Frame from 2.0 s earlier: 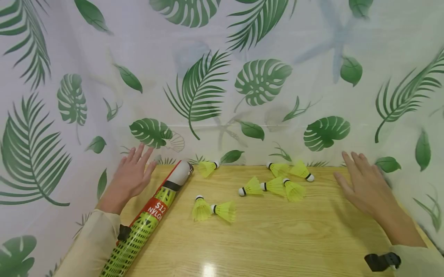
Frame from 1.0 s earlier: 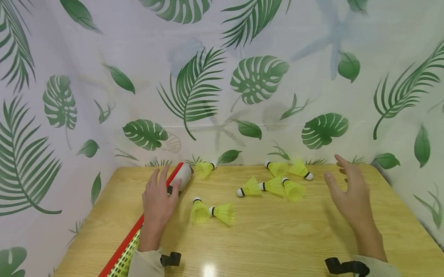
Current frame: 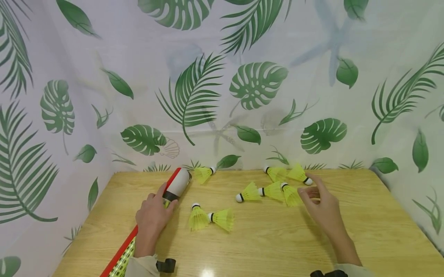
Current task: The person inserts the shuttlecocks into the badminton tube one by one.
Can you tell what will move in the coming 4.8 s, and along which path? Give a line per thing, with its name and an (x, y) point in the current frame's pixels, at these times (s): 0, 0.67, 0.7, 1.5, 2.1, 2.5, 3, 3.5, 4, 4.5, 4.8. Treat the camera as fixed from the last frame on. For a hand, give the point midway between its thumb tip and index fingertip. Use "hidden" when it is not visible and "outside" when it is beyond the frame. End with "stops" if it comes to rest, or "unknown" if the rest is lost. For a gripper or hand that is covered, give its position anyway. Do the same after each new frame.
red and yellow badminton tube: (146, 229) (144, 221) (144, 220) (154, 198) (160, 190) (162, 195) (161, 198) (164, 199) (168, 202) (174, 202) (178, 204)
yellow shuttlecock: (291, 194) (291, 194) (291, 194) (292, 193) (295, 178) (302, 171) (304, 159) (309, 155) (292, 158) (279, 159) (269, 162)
left hand: (182, 188) (183, 176) (182, 175) (185, 170) (186, 170) (190, 173) (188, 174) (193, 176) (200, 179) (206, 181) (210, 184)
right hand: (302, 178) (293, 181) (293, 181) (297, 184) (305, 175) (314, 167) (316, 157) (320, 155) (305, 158) (295, 162) (286, 165)

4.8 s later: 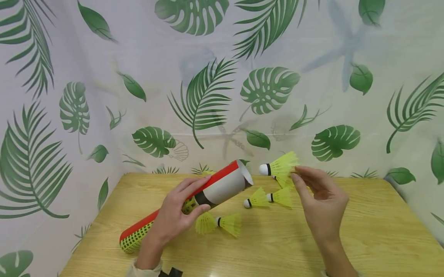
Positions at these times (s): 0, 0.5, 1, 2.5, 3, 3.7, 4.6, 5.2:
red and yellow badminton tube: (187, 206) (189, 209) (190, 209) (193, 207) (177, 206) (151, 213) (151, 214) (168, 209)
yellow shuttlecock: (280, 167) (264, 174) (256, 177) (253, 172) (234, 162) hidden hidden (225, 160)
yellow shuttlecock: (230, 224) (230, 224) (230, 224) (230, 224) (230, 224) (230, 224) (236, 213) (258, 188)
left hand: (219, 187) (223, 189) (224, 190) (230, 188) (213, 179) (192, 175) (192, 176) (205, 179)
right hand: (296, 171) (280, 175) (269, 182) (262, 183) (257, 185) (237, 209) (246, 204) (271, 183)

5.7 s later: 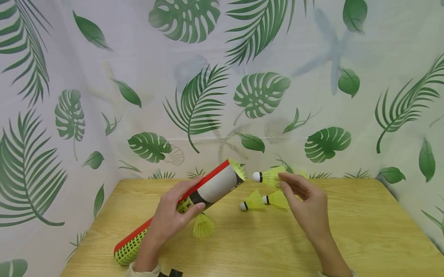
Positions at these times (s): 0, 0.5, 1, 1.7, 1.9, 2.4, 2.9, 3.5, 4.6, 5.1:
red and yellow badminton tube: (180, 212) (191, 212) (195, 215) (195, 215) (195, 215) (195, 214) (193, 214) (171, 215) (138, 224) (137, 225)
yellow shuttlecock: (237, 170) (251, 177) hidden hidden hidden hidden hidden hidden hidden hidden
yellow shuttlecock: (270, 177) (277, 171) (268, 178) (259, 179) (258, 179) (256, 178) (254, 179) (227, 166) hidden hidden
left hand: (212, 186) (224, 191) (230, 194) (232, 195) (231, 195) (230, 195) (229, 195) (208, 183) (181, 183) (181, 184)
right hand: (282, 177) (290, 173) (281, 177) (268, 185) (266, 186) (266, 187) (264, 187) (255, 187) (207, 218) (215, 215)

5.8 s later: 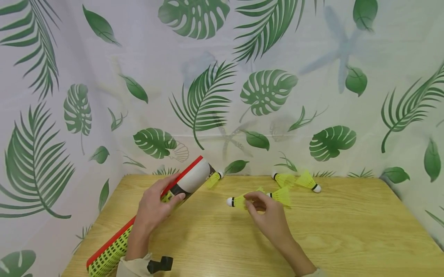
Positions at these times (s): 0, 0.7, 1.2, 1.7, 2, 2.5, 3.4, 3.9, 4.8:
red and yellow badminton tube: (151, 216) (178, 209) (190, 209) (196, 212) (197, 213) (200, 214) (200, 212) (199, 212) (169, 214)
yellow shuttlecock: hidden (236, 168) (250, 174) hidden hidden hidden hidden hidden hidden
yellow shuttlecock: (239, 202) (266, 182) (284, 174) (286, 174) (282, 175) (275, 178) (269, 174) (264, 172) hidden
left hand: (192, 180) (213, 183) (225, 188) (232, 190) (233, 191) (236, 193) (237, 194) (236, 193) (211, 184)
right hand: (250, 196) (279, 178) (294, 173) (295, 173) (290, 174) (279, 179) (271, 184) stops

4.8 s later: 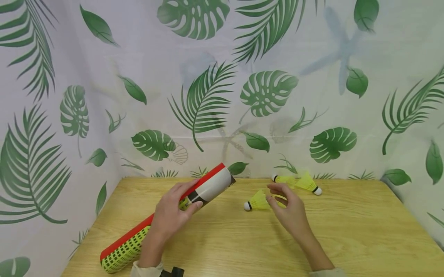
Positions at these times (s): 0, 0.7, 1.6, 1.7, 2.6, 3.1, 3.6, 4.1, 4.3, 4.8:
red and yellow badminton tube: (168, 218) (161, 220) (168, 217) (169, 216) (194, 217) (198, 220) stops
yellow shuttlecock: (257, 202) (253, 206) (264, 191) (267, 189) (294, 173) (290, 172) (279, 177) (272, 179) (270, 178) (267, 178)
left hand: (210, 186) (204, 187) (211, 187) (212, 186) (230, 189) (237, 191) stops
right hand: (269, 186) (263, 197) (275, 186) (278, 184) (300, 172) (299, 172) (284, 177) (276, 182) (273, 183) (271, 182)

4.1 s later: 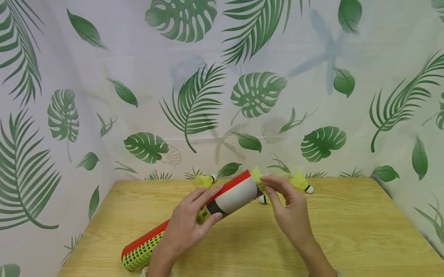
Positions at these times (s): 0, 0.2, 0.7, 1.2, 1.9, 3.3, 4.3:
red and yellow badminton tube: (191, 219) (191, 219) (190, 218) (189, 218) (171, 220) (169, 222) (177, 218)
yellow shuttlecock: (268, 199) (268, 199) (268, 199) (268, 199) (268, 199) (272, 197) (277, 180)
left hand: (230, 195) (230, 195) (229, 194) (228, 193) (214, 190) (211, 187) (216, 188)
right hand: (267, 181) (264, 183) (262, 182) (266, 179) (283, 180) (283, 187) (291, 174)

